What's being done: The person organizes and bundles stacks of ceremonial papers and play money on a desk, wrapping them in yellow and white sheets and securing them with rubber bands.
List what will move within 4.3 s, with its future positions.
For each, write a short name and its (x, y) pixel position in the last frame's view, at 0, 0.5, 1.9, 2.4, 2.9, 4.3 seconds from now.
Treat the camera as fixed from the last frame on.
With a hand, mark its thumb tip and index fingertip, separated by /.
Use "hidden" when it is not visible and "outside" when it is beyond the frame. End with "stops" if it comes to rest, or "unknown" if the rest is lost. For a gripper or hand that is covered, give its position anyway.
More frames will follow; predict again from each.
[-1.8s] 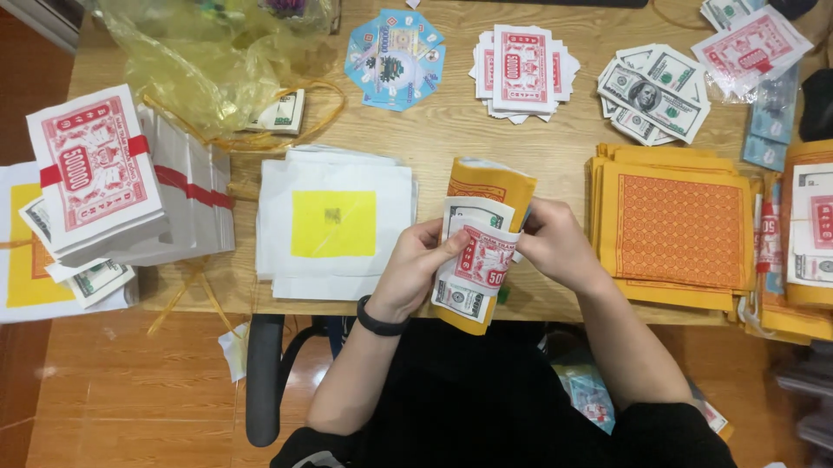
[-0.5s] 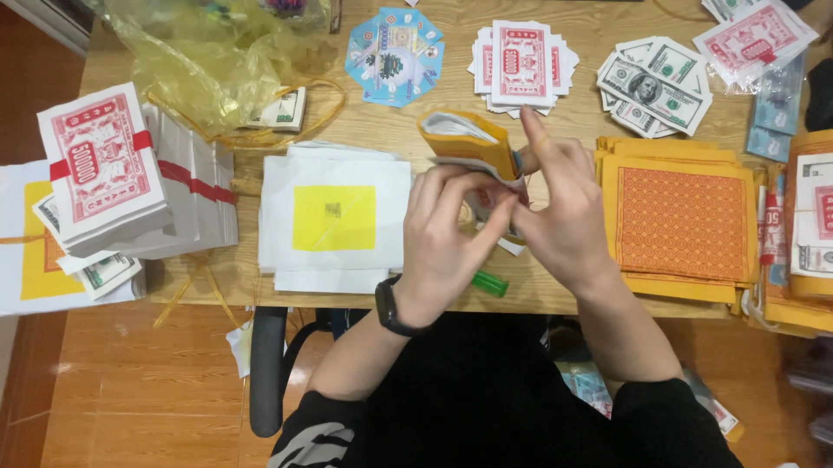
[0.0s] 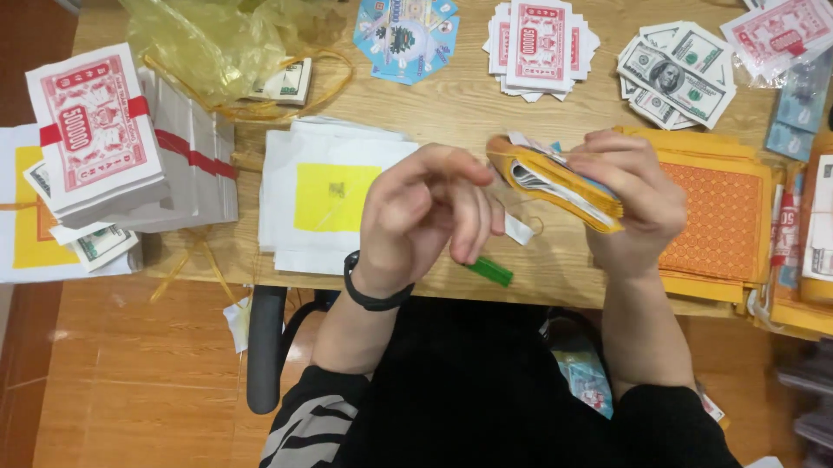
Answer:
folded orange paper bundle with play money: (553, 185) (568, 149) outside outside outside hidden
left hand: (443, 187)/(491, 179) (438, 143)/(460, 153) (610, 278)/(627, 265) outside outside (429, 233)/(434, 233)
right hand: (551, 178)/(566, 164) (573, 163)/(599, 131) outside unknown

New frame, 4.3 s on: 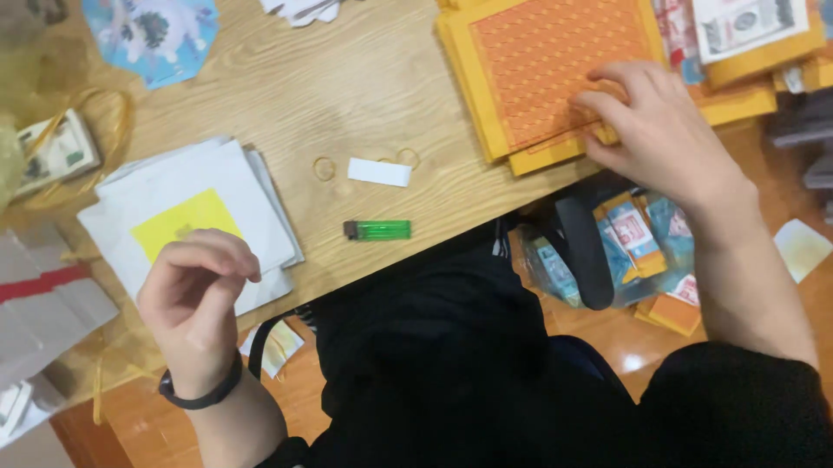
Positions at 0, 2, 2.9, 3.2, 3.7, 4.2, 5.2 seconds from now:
white ceremonial sheets with yellow square: (186, 221) (93, 188) (339, 138) (333, 133) (347, 160) (335, 175) (422, 332)
orange patterned ceremonial sheets: (553, 65) outside hidden hidden (336, 72) (289, 98) (403, 240)
left hand: (239, 269)/(230, 274) (9, 235)/(6, 227) (245, 161)/(257, 177) (244, 161)/(253, 171) (252, 192)/(243, 189) (232, 207)/(193, 174) (285, 254)/(362, 207)
right hand: (586, 133)/(581, 99) outside (384, 116)/(358, 57) (363, 116)/(355, 58) (408, 148)/(407, 108) (390, 116)/(384, 102) (428, 97)/(423, 139)

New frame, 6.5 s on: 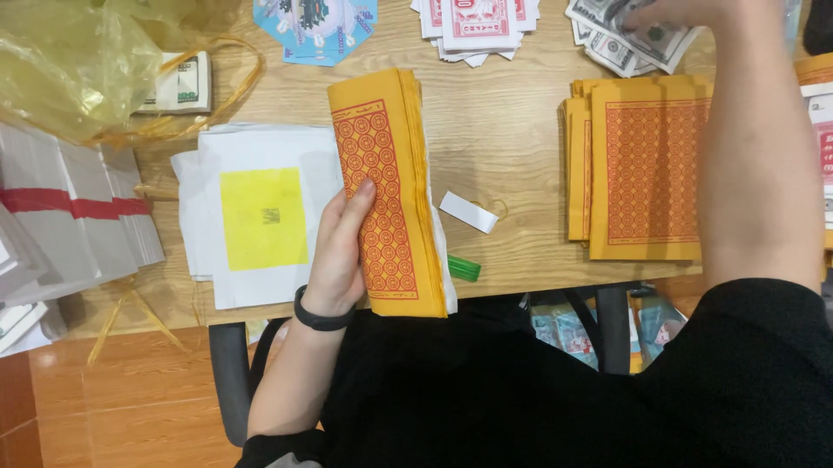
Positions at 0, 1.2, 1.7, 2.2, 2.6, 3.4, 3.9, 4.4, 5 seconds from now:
white ceremonial sheets with yellow square: (439, 241) hidden hidden (180, 130) (212, 147) (236, 145) hidden hidden hidden
orange patterned ceremonial sheets: (385, 195) (274, 177) (230, 184) (193, 182) (248, 185) (276, 177) (349, 166) (372, 190) (376, 172)
play hundred-dollar bills: (638, 26) (259, 194) (202, 202) (174, 229) (255, 241) (275, 226) (330, 185) (337, 170) (370, 189)
blue play banknotes: (315, 18) (315, 18) (306, 22) (296, 26) (300, 154) (346, 156) (407, 109) hidden hidden
red and white 500000 play note: (478, 18) (478, 18) (478, 18) (478, 18) (478, 18) outside (394, 81) (429, 193) (409, 203)
left hand: (370, 176)/(387, 175) (277, 201)/(263, 177) (228, 204)/(225, 181) (223, 219)/(202, 197) (276, 221)/(263, 207) (294, 220)/(291, 191) (334, 184)/(331, 149) (332, 194)/(354, 150) (377, 201)/(350, 158)
right hand: (630, 28)/outside (346, 19)/(346, 26) unknown

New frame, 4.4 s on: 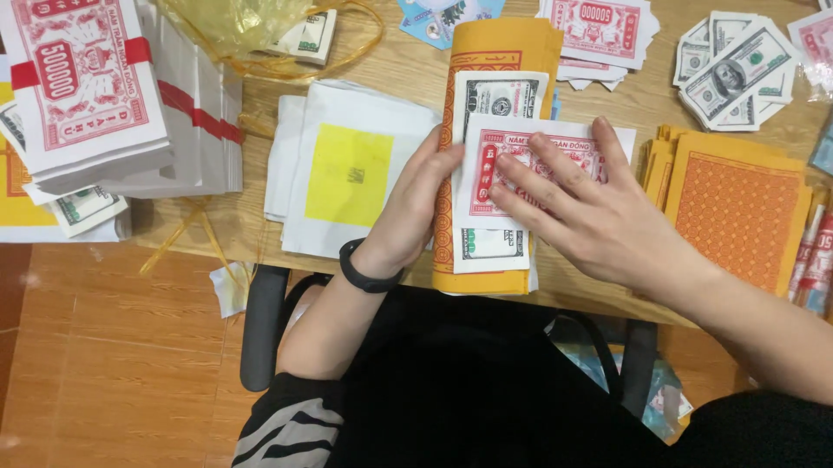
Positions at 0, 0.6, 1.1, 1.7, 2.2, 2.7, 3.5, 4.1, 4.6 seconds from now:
orange patterned ceremonial sheets: (495, 156) (504, 140) (524, 160) (323, 141) (426, 188) (470, 218) (482, 228) (486, 236) (521, 263)
play hundred-dollar bills: (497, 120) (512, 144) (507, 176) (313, 154) (421, 201) (466, 220) (478, 227) (481, 235) (514, 258)
red and white 500000 play note: (547, 172) (527, 177) (514, 205) (356, 174) (444, 224) (481, 247) (487, 258) (490, 266) (523, 289)
left hand: (460, 149)/(485, 116) (496, 168)/(480, 123) (497, 189)/(493, 146) (324, 169)/(324, 133) (419, 207)/(422, 168) (458, 226)/(465, 193) (468, 235)/(478, 213) (471, 242)/(480, 224) (514, 267)/(519, 254)
right hand: (550, 209)/(493, 188) (556, 163)/(575, 110) (520, 176)/(540, 147) (577, 208)/(574, 212) (566, 228)/(577, 222) (570, 223)/(570, 205) (569, 218)/(569, 197) (583, 222)/(585, 219) (548, 249)/(549, 235)

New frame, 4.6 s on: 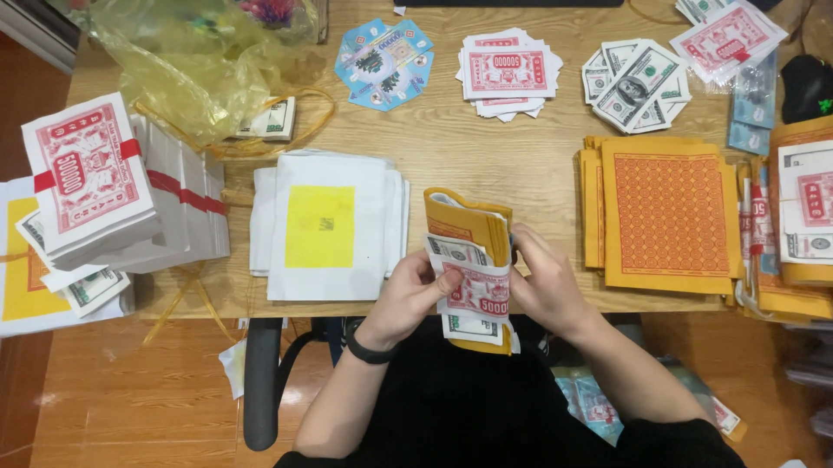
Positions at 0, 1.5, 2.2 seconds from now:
orange patterned ceremonial sheets: (471, 269) (479, 191) (473, 201)
play hundred-dollar bills: (465, 265) (472, 208) hidden
red and white 500000 play note: (475, 290) (480, 222) (480, 177)
left hand: (461, 271)/(468, 261) (460, 239)/(429, 213) (447, 276)/(484, 226)
right hand: (495, 253)/(491, 240) (484, 214)/(505, 165) (472, 226)/(489, 198)

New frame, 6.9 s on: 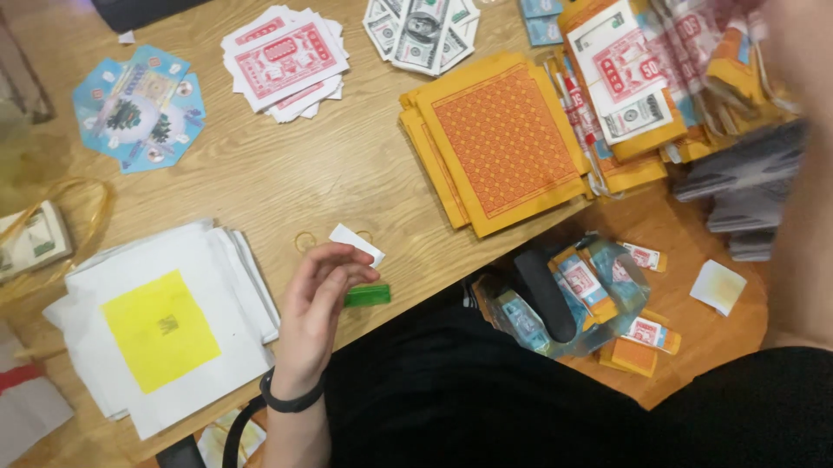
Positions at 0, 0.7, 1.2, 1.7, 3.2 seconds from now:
white ceremonial sheets with yellow square: (160, 331) (160, 331) (169, 326) (134, 302) (330, 192)
orange patterned ceremonial sheets: (505, 140) (505, 140) (490, 127) (472, 110) (357, 88)
left hand: (340, 271)/(350, 252) (120, 360)/(84, 353) (147, 346)/(77, 338) (58, 327)/(49, 302) (240, 202)/(239, 191)

